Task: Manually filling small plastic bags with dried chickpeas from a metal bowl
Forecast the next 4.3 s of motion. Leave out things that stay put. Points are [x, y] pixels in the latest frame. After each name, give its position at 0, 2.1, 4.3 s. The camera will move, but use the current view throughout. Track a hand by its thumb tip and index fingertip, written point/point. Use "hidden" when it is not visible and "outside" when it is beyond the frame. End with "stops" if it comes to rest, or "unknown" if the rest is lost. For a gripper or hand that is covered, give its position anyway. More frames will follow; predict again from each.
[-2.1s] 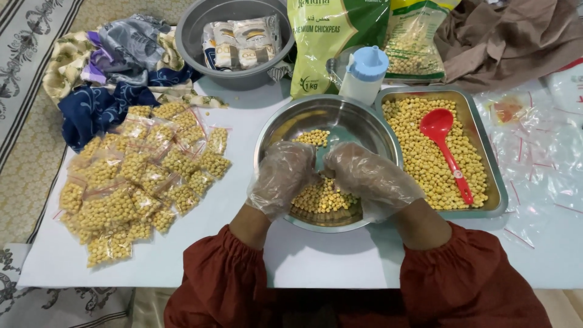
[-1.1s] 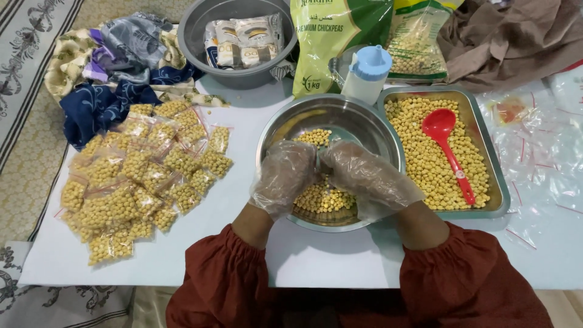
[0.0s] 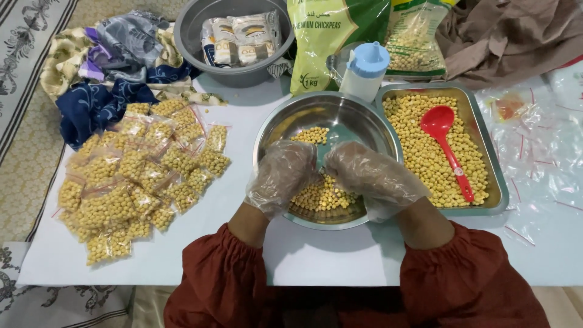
small clear zip bag of chickpeas: [320, 167] [318, 161] [309, 152]
left hand: [319, 174]/[308, 166] [297, 147]/[299, 152] [323, 158]/[335, 134]
right hand: [340, 153]/[327, 156] [340, 145]/[317, 152] [353, 121]/[325, 113]

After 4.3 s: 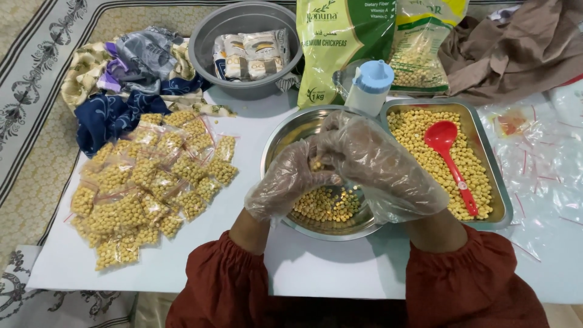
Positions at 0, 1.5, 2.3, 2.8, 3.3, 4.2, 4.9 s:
small clear zip bag of chickpeas: [317, 162] [323, 157] [321, 155] [320, 155] [319, 155] [320, 156] [322, 149]
left hand: [331, 168]/[342, 145] [332, 143]/[344, 141] [338, 153]/[342, 148] [342, 157]/[347, 150] [347, 157]/[346, 150] [340, 157]/[345, 152] [315, 134]/[320, 136]
right hand: [360, 133]/[333, 125] [327, 145]/[323, 151] [322, 141]/[322, 143] [343, 139]/[334, 125] [353, 133]/[328, 121] [343, 133]/[325, 119] [315, 137]/[313, 136]

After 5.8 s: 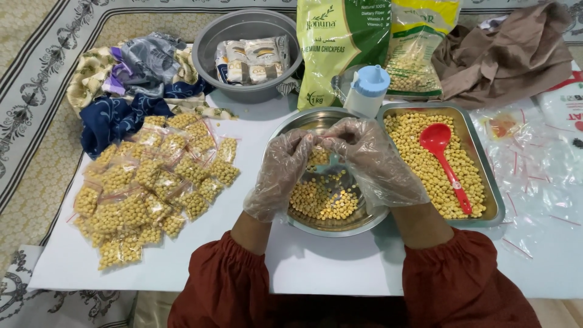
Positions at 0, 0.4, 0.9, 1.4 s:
left hand: [314, 129]/[324, 136] [333, 141]/[329, 134] [341, 144]/[334, 147] [325, 144]/[323, 145]
right hand: [316, 141]/[317, 137] [325, 132]/[326, 130] [329, 130]/[327, 131] [333, 139]/[331, 140]

